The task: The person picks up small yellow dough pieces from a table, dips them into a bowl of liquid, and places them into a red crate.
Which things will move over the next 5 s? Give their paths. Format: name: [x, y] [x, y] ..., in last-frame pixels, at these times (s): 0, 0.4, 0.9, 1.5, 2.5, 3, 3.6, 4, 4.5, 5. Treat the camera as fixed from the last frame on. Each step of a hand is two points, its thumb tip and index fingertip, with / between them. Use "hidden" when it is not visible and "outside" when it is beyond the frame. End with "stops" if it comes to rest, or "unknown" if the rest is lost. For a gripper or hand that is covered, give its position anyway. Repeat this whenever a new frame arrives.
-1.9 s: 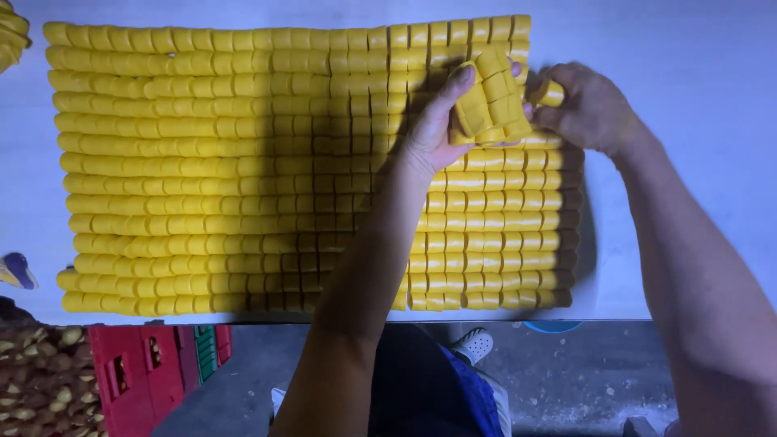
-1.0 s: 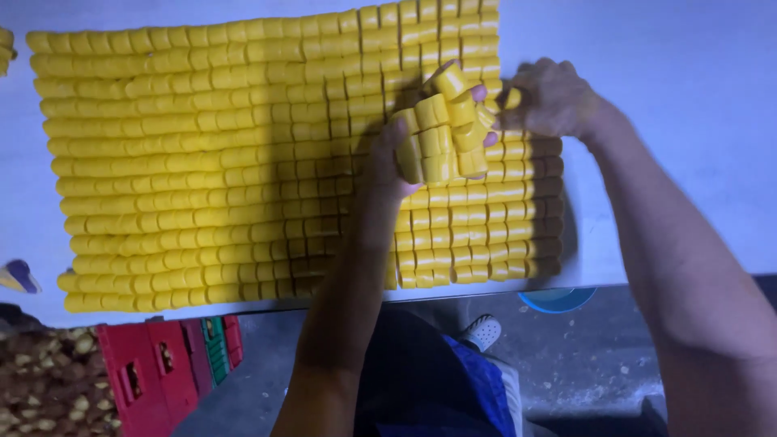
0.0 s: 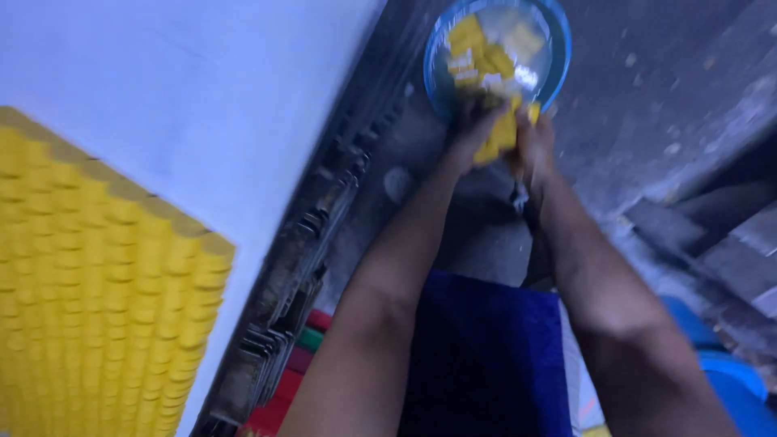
bunch of yellow dough pieces: [495, 119] [503, 78] [503, 78] [503, 78] [503, 78] [503, 78] [503, 78] [503, 78] hidden hidden
bunch of yellow dough pieces: hidden hidden outside [76, 129] [161, 180] [163, 185] [221, 179] [243, 168] [304, 178] [325, 192]
left hand: [514, 103]/[488, 102] [510, 173]/[497, 168] [41, 311]/[30, 317] [38, 250]/outside outside/[31, 233] outside outside outside outside [1, 385]/[38, 311]
right hand: [521, 103]/[524, 109] [511, 198]/[513, 198] outside [70, 207]/[53, 131] [82, 227]/[47, 189] [99, 196]/[83, 159] [157, 260]/[120, 226] [148, 218]/[119, 183] [153, 349]/[74, 292] [232, 269]/[222, 232]

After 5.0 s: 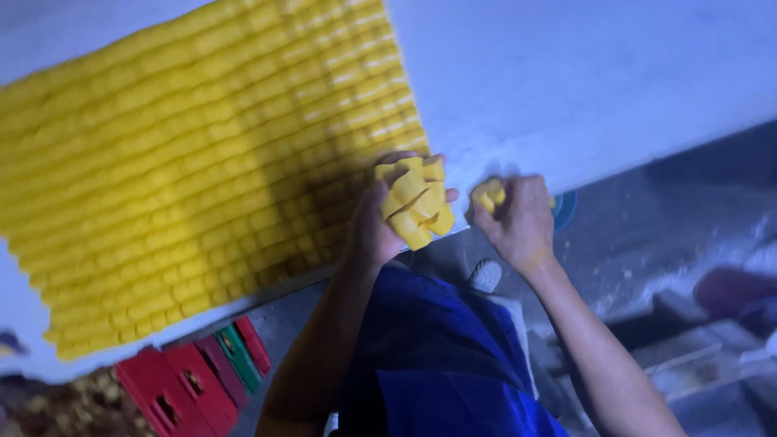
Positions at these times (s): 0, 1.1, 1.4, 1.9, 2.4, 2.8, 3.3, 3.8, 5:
bunch of yellow dough pieces: [415, 200] [528, 204] [528, 204] [528, 204] hidden hidden hidden hidden hidden
bunch of yellow dough pieces: hidden hidden hidden outside outside outside [340, 47] [337, 53] [315, 100]
left hand: [382, 179]/[410, 156] [596, 187]/[609, 143] [597, 190]/[610, 145] [405, 155]/[408, 134] [288, 1]/outside outside [270, 10]/[269, 1] [250, 19]/[272, 4] [223, 86]/[259, 53]
right hand: [474, 209]/[503, 189] [582, 220]/[535, 223] [612, 232]/[574, 227] [557, 181]/[556, 166] outside [314, 11]/outside outside [335, 24]/[335, 14] [275, 21]/[304, 6]

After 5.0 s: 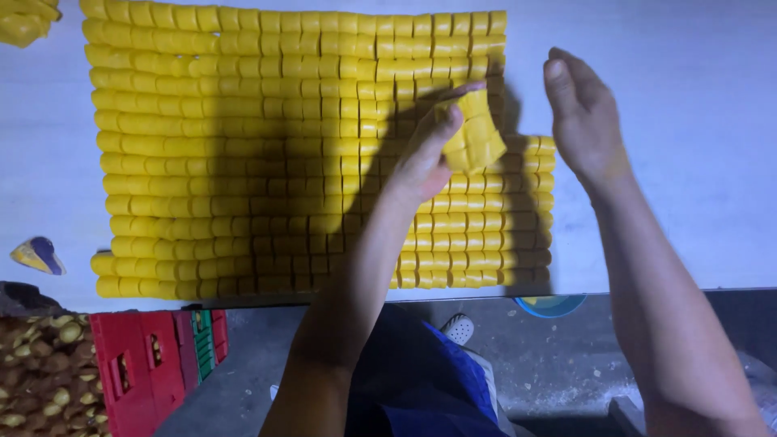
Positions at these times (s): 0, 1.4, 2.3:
bunch of yellow dough pieces: [471, 134] [458, 198] [469, 169]
left hand: [472, 105]/[485, 82] [429, 173]/[457, 161] [436, 161]/[464, 151]
right hand: [546, 70]/[544, 61] [504, 209]/[509, 177] [504, 217]/[520, 140]

